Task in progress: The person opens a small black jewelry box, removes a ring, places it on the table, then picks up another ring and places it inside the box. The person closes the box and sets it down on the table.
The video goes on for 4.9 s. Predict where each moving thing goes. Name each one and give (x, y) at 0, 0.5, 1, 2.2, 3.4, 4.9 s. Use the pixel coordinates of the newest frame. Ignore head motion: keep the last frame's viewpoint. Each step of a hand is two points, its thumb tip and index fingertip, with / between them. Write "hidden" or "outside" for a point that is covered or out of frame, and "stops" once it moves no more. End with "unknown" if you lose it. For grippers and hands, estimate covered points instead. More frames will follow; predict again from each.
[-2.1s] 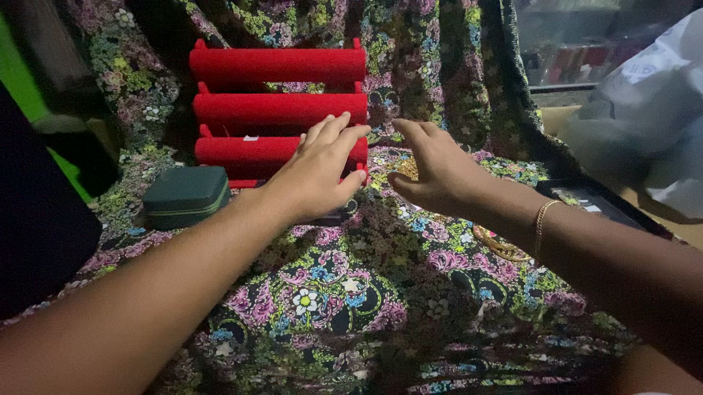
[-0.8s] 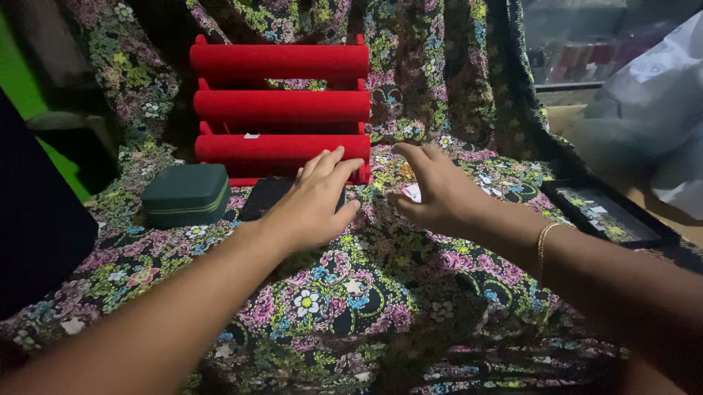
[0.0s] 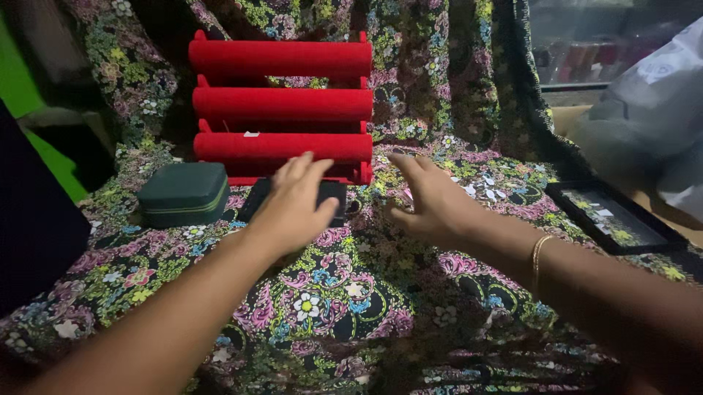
black jewelry box base: (292, 204) (302, 207) (333, 214) (381, 159) (364, 230) (347, 242)
black foam ring insert: (292, 199) (303, 200) (332, 204) (381, 160) (365, 223) (347, 236)
left hand: (333, 203)/(323, 159) (285, 199)/(262, 181) (295, 193)/(287, 191) (328, 108)/(332, 108) (329, 188)/(331, 195) (383, 270)/(371, 213)
right hand: (390, 212)/(394, 156) (379, 216)/(374, 182) (393, 199)/(391, 192) (434, 135)/(426, 135) (411, 200)/(411, 201) (401, 267)/(399, 235)

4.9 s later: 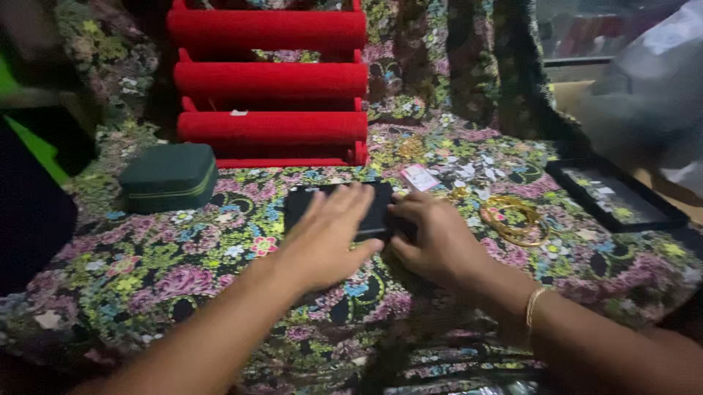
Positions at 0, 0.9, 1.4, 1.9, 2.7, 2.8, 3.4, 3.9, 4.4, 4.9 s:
black jewelry box base: (338, 215) (344, 211) (344, 211) (344, 211) (336, 215) (337, 216) (346, 134) (355, 143) (351, 183) (355, 182)
black-framed clear lid: (613, 194) (462, 172) (365, 158) (334, 193) (336, 197) (337, 199) (346, 147) (356, 155) (349, 197) (354, 198)
black foam ring insert: (338, 208) (350, 200) (350, 200) hidden hidden hidden hidden hidden hidden hidden
left hand: (376, 244)/(365, 186) (367, 222)/(357, 179) (316, 117)/(325, 106) (293, 183)/(290, 183) (295, 193)/(295, 201) (293, 193)/(295, 198) (288, 142)/(289, 114) (302, 131)/(283, 89) (314, 170)/(318, 153) (348, 157)/(351, 145)
right hand: (395, 241)/(393, 208) (570, 173)/(591, 173) (392, 110)/(381, 122) (387, 172)/(387, 175) (392, 182)/(389, 183) (393, 181)/(392, 181) (415, 143)/(412, 108) (420, 151)/(414, 122) (405, 182)/(395, 148) (402, 188)/(412, 158)

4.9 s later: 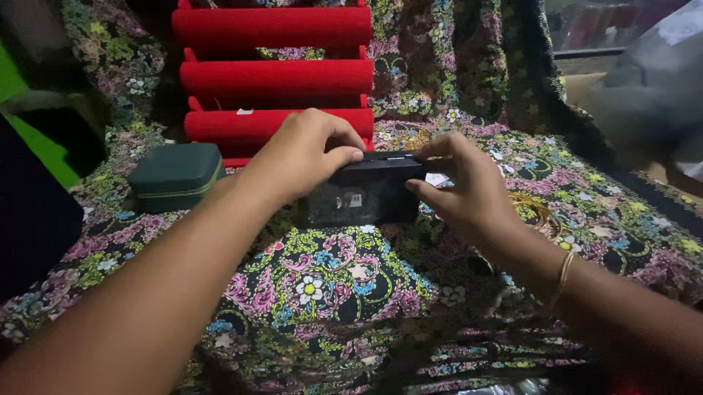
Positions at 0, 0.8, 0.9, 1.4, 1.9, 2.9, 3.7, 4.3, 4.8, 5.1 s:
black jewelry box base: (365, 180) (378, 160) (375, 157) (339, 114) (347, 143) (358, 158) (381, 193) (386, 184) stops
black-framed clear lid: (364, 196) (372, 216) (372, 208) (375, 247) stops
black foam ring insert: hidden hidden hidden (339, 117) (346, 143) (358, 160) (379, 196) (386, 187) stops
left hand: (356, 157)/(360, 146) (357, 155)/(355, 141) (353, 148)/(351, 137) (314, 93)/(308, 92) (349, 73)/(345, 79) (336, 108)/(332, 113) (371, 137)/(366, 138) (331, 131)/(333, 137) (334, 130)/(335, 133) (332, 134)/(330, 140)
right hand: (411, 187)/(420, 157) (426, 184)/(423, 167) (426, 182)/(424, 173) (400, 113)/(402, 102) (414, 114)/(401, 122) (427, 147)/(413, 141) (415, 123)/(409, 128) (428, 123)/(421, 132) (429, 123)/(426, 124) (433, 131)/(428, 135)

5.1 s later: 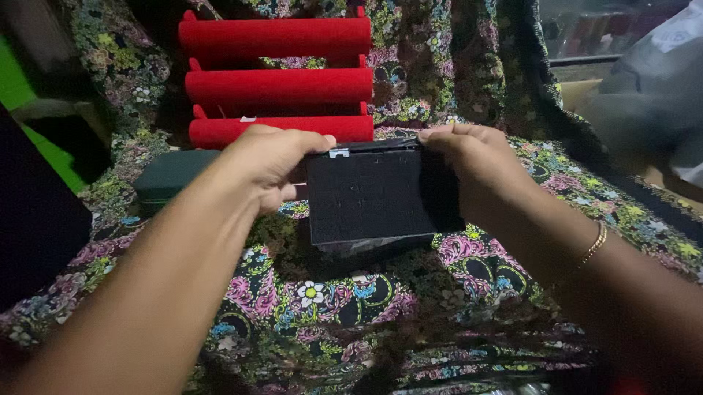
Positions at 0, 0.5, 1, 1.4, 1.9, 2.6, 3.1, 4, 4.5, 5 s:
black jewelry box base: (382, 192) (382, 218) (368, 232) (279, 217) (286, 219) (297, 211) (334, 238) (336, 248) (341, 251) (354, 243)
black-framed clear lid: (371, 250) (371, 250) (371, 250) (361, 242) (399, 234) (412, 226) (388, 223) (367, 236) (359, 237) (352, 228)
black foam ring insert: (383, 196) (383, 221) (369, 234) (279, 213) (286, 214) (298, 209) (333, 234) (324, 250) hidden hidden
left hand: (328, 142)/(326, 148) (327, 167)/(335, 178) (312, 184)/(316, 192) (226, 177)/(220, 177) (243, 185)/(242, 192) (251, 183)/(252, 195) (322, 199)/(315, 206) (329, 209)/(327, 203) (329, 203)/(324, 205) (325, 205)/(326, 210)
right hand: (427, 139)/(423, 143) (421, 159)/(416, 165) (450, 175)/(440, 180) (405, 266)/(383, 220) (454, 245)/(436, 225) (444, 263)/(391, 201) (428, 266)/(386, 181) (414, 263)/(368, 198) (408, 267)/(363, 203) (392, 256)/(354, 198)

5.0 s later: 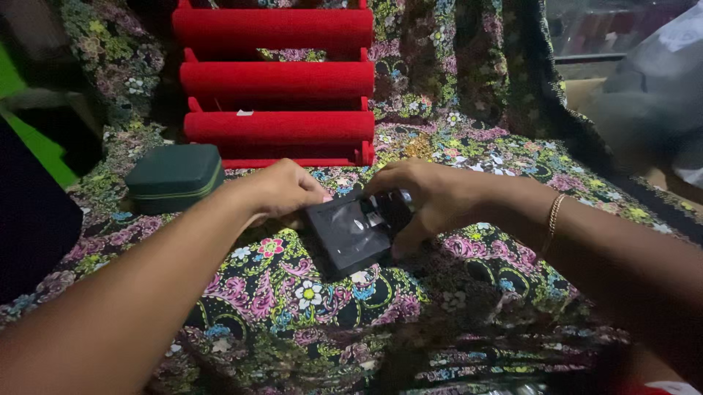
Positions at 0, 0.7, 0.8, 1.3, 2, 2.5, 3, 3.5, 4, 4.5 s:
black jewelry box base: (357, 241) (366, 243) (365, 244) (366, 245) (358, 240) (364, 239) (377, 242) stops
black-framed clear lid: (360, 229) (361, 222) (359, 223) (357, 229) (353, 229) (359, 224) (427, 96) (473, 110) (531, 139) (545, 144)
left hand: (327, 201)/(329, 207) (318, 207)/(323, 196) (316, 209)/(322, 199) (318, 206)/(322, 199) (327, 204)/(328, 201) (325, 208)/(325, 206) (308, 187)/(313, 190) (330, 204)/(328, 207) (331, 208)/(329, 212) (330, 235)/(308, 214)
right hand: (397, 256)/(359, 195) (398, 243)/(356, 181) (395, 243)/(359, 183) (398, 246)/(352, 192) (404, 257)/(359, 194) (412, 261)/(364, 194) (478, 77)/(418, 118) (503, 113)/(467, 125) (556, 125)/(557, 141) (472, 173)/(469, 174)

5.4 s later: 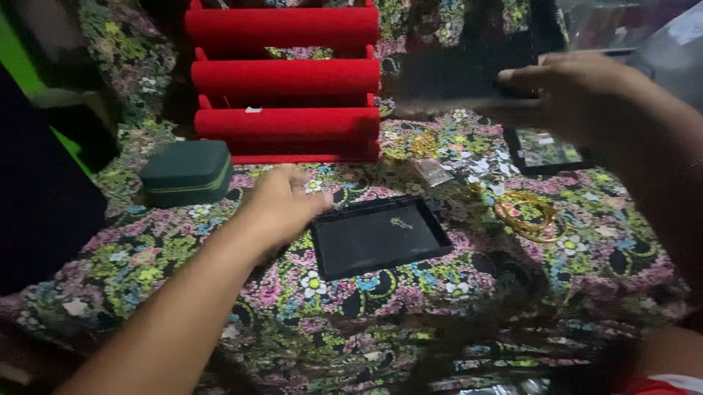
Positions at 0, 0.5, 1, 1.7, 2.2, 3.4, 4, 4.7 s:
black jewelry box base: (380, 236) (318, 172) (336, 130) (306, 116) (370, 173) (400, 176) (391, 132) (384, 126)
black foam ring insert: (467, 77) (453, 180) (503, 173) (503, 173) (503, 173) (503, 173) (503, 173) hidden
left hand: (333, 197)/(311, 181) (251, 143)/(246, 145) (260, 93)/(243, 78) (247, 112)/(283, 97) (348, 103)/(327, 115) (347, 149)/(325, 117) (363, 111)/(347, 100) (346, 97)/(335, 96)
right hand: (501, 112)/(506, 83) (481, 177)/(500, 189) (365, 118)/(373, 124) (350, 149)/(338, 134) (381, 97)/(343, 130) (428, 113)/(367, 139) (443, 112)/(405, 122) (437, 119)/(396, 123)

